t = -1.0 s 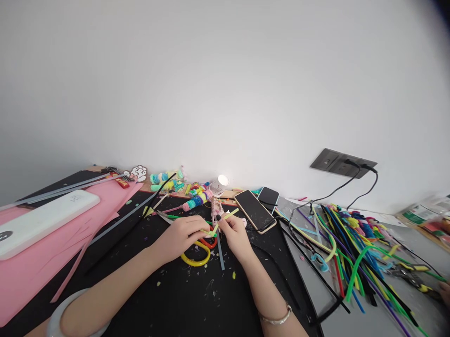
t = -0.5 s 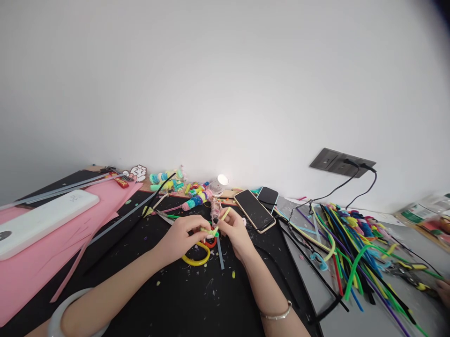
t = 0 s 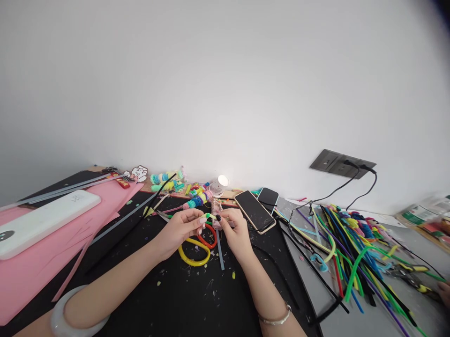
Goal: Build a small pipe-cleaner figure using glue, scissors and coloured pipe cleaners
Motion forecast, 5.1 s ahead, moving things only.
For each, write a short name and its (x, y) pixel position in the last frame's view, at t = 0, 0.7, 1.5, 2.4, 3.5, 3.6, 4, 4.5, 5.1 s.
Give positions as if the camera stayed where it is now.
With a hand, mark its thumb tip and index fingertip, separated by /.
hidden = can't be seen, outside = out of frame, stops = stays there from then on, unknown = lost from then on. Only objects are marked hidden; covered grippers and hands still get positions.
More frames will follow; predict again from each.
pink hot glue gun: (217, 207) (217, 207) (217, 207) (217, 207) (241, 201) (242, 202) (233, 211) (229, 215) (230, 215)
left hand: (207, 218)/(204, 221) (206, 216)/(201, 218) (204, 212)/(206, 218) (204, 217)/(202, 223) (204, 220)/(205, 221) (205, 219)/(206, 221) (200, 212)/(199, 213) stops
right hand: (220, 217)/(217, 221) (213, 222)/(211, 231) (218, 217)/(217, 226) (216, 220)/(214, 229) (240, 211)/(242, 201) (239, 208)/(238, 203) (226, 216)/(225, 210) (222, 220)/(218, 211) (222, 220)/(218, 210)

